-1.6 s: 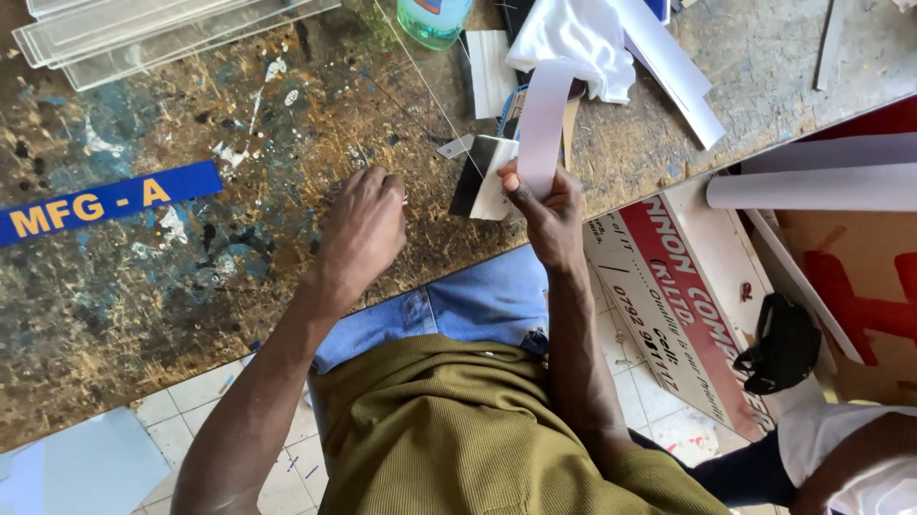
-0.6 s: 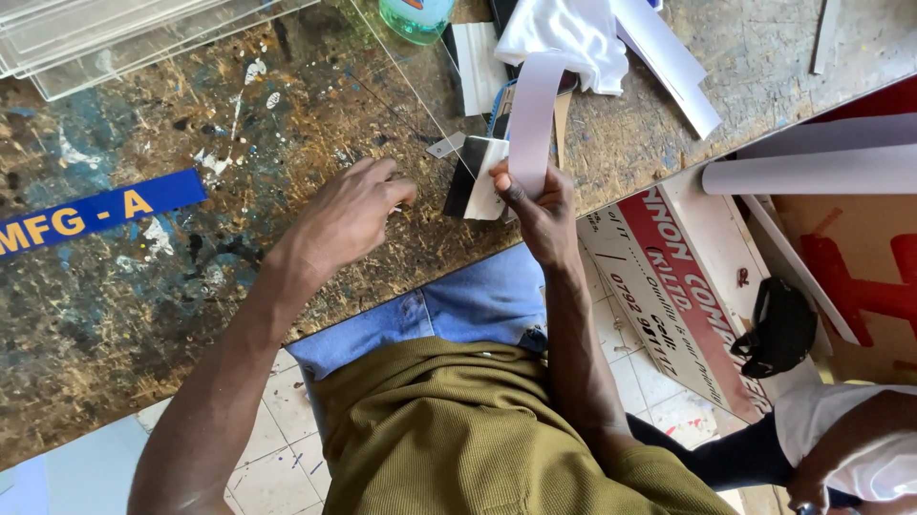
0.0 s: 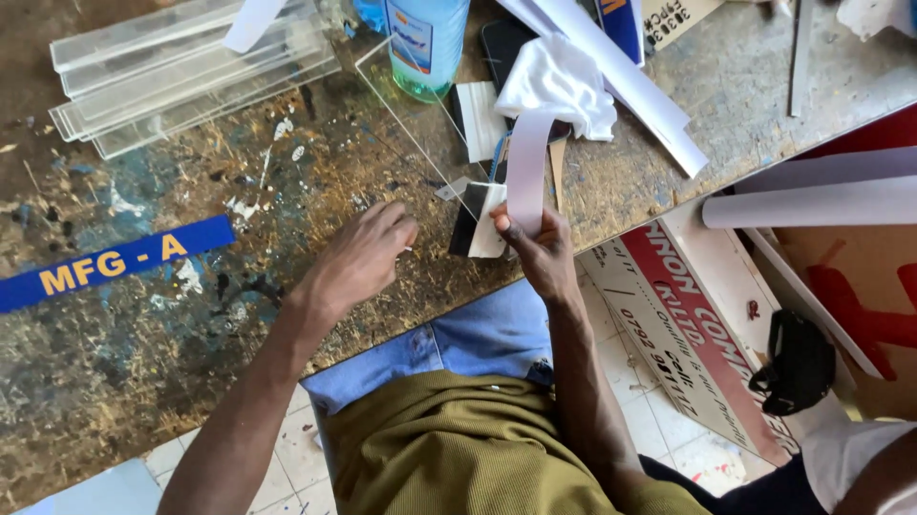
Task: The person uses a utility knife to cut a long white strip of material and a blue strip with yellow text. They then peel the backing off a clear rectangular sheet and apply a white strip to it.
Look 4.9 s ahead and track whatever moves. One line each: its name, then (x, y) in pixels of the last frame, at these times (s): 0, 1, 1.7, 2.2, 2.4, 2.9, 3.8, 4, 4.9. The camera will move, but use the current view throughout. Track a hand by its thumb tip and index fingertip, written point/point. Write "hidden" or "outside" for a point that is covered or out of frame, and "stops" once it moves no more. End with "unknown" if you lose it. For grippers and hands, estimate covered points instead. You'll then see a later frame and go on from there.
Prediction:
clear acrylic strip: (437, 136) (433, 138) (454, 137) (477, 134) (497, 130) (348, 175) (286, 300) (265, 319) (230, 241)
curled white backing strip: (527, 169) (525, 171) (541, 170) (554, 167) (563, 168) (468, 183) (352, 233) (341, 233) (324, 204)
white squeegee with black edge: (480, 220) (478, 222) (489, 221) (500, 219) (508, 217) (436, 241) (412, 303) (397, 308) (362, 268)
left hand: (389, 246)/(408, 244) (400, 244)/(410, 237) (442, 225)/(457, 215) (415, 189)/(396, 209) (405, 216)/(371, 143) (449, 271)/(432, 203) (382, 266)/(376, 244) (372, 276)/(381, 242) (328, 218)/(334, 196)
right hand: (492, 219)/(492, 216) (490, 221)/(489, 219) (502, 220)/(501, 216) (514, 217)/(514, 212) (525, 213)/(523, 209) (440, 247)/(443, 242) (389, 301)/(402, 288) (379, 302)/(392, 288) (451, 224)/(446, 203)

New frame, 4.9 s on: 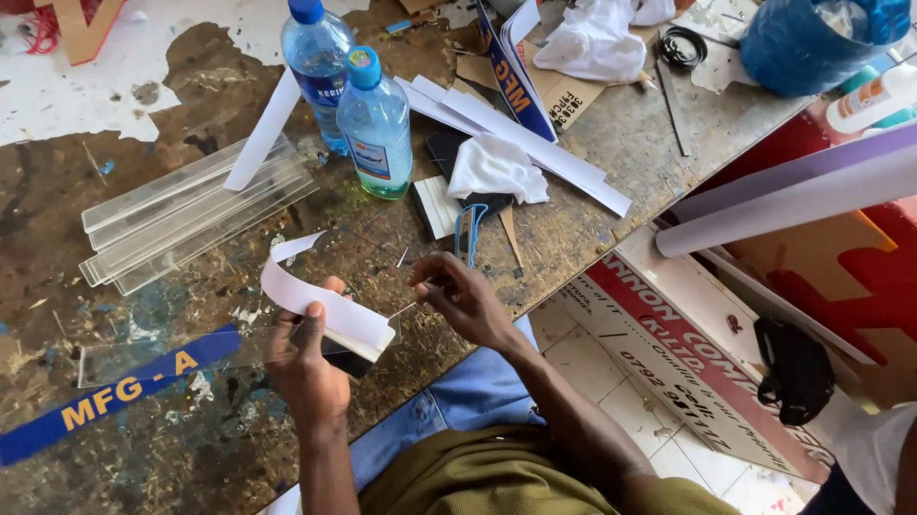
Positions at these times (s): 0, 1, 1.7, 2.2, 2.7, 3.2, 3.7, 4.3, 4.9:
clear acrylic strip: (236, 340) (237, 346) (127, 420) (127, 450) (217, 398) (265, 348) (361, 298) (359, 251) (280, 302)
curled white backing strip: (312, 296) (311, 284) (224, 313) (176, 338) (294, 301) (357, 270) (496, 119) (427, 170) (431, 169)
white squeegee with black edge: (352, 348) (369, 324) (430, 235) (410, 237) (419, 231) stops
left hand: (317, 306)/(320, 288) (305, 293)/(303, 281) (210, 325)/(191, 312) (184, 347)/(156, 343) (297, 305)/(277, 296) (362, 290)/(356, 276) (361, 264)/(353, 250) (401, 236)/(388, 223) (346, 286)/(312, 249)
right hand: (420, 292)/(414, 277) (377, 346)/(363, 287) (421, 262)/(420, 242) (398, 257)/(407, 242) (413, 266)/(419, 224) (402, 295)/(404, 281) (520, 176)/(525, 161) (482, 231)/(477, 203) (393, 286)/(368, 280)

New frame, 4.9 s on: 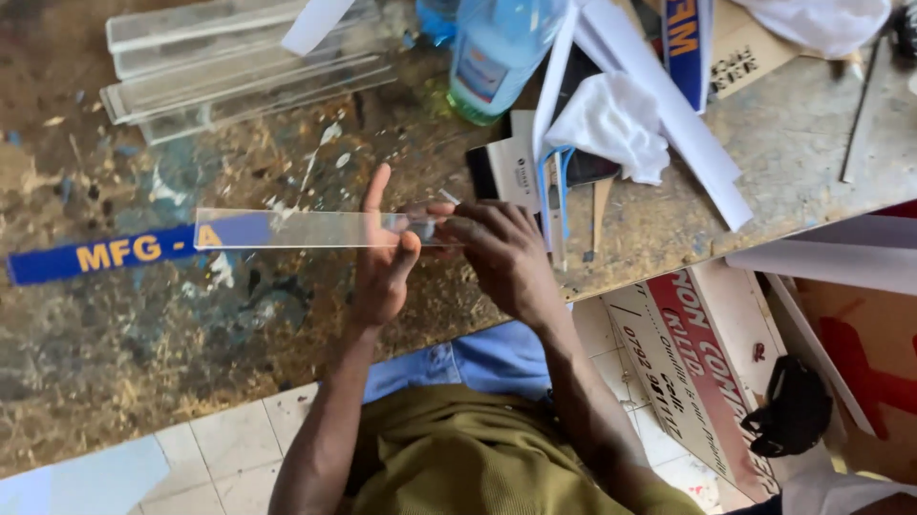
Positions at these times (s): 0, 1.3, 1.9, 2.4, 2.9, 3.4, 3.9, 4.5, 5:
clear acrylic strip: (337, 229) (410, 255) stops
bunch of blue label strips with white backs: (686, 43) (686, 43) (647, 56) (558, 117) (553, 87) (562, 62) (570, 62) (542, 75) (538, 80)
single blue label strip with white back: hidden hidden hidden hidden (682, 36) (682, 38) (764, 3) (686, 73) (756, 36)
long white paper strips: (673, 114) (673, 114) (673, 114) (673, 114) (661, 19) (662, 19) (675, 30) stops
left hand: (416, 236)/(383, 166) (658, 114)/(654, 83) (698, 117)/(683, 86) (584, 92)/(613, 114) (613, 106)/(629, 121) (625, 93)/(625, 96) (644, 88)/(644, 116) (604, 86)/(617, 114) (595, 86)/(609, 112)
right hand: (463, 243)/(439, 230) (677, 66)/(737, 26) (654, 141)/(674, 105) (672, 154)/(680, 130) (698, 125)/(696, 110) (696, 126)/(691, 117) (702, 131)/(700, 129) (676, 133)/(691, 107) (769, 104)/(766, 83)

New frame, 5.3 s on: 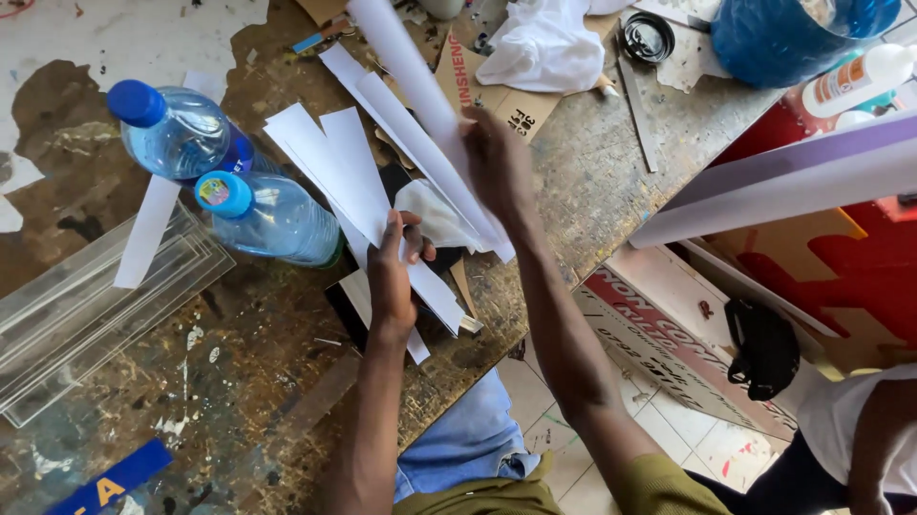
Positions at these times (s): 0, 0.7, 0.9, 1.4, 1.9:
bunch of blue label strips with white backs: (358, 212) (362, 209) (371, 200) (438, 155) (455, 170)
single blue label strip with white back: (415, 79) (429, 100) (423, 89) (468, 128) (508, 180)
long white paper strips: (418, 154) (457, 148) (466, 141) (508, 172) (539, 222)
left hand: (388, 214)/(414, 225) (392, 211)/(415, 221) (403, 204)/(421, 213) (490, 192)/(488, 200) (498, 194)/(490, 203)
right hand: (466, 132)/(464, 112) (483, 164)/(475, 144) (490, 171)/(487, 160) (515, 208)/(511, 196) (533, 205)/(520, 193)

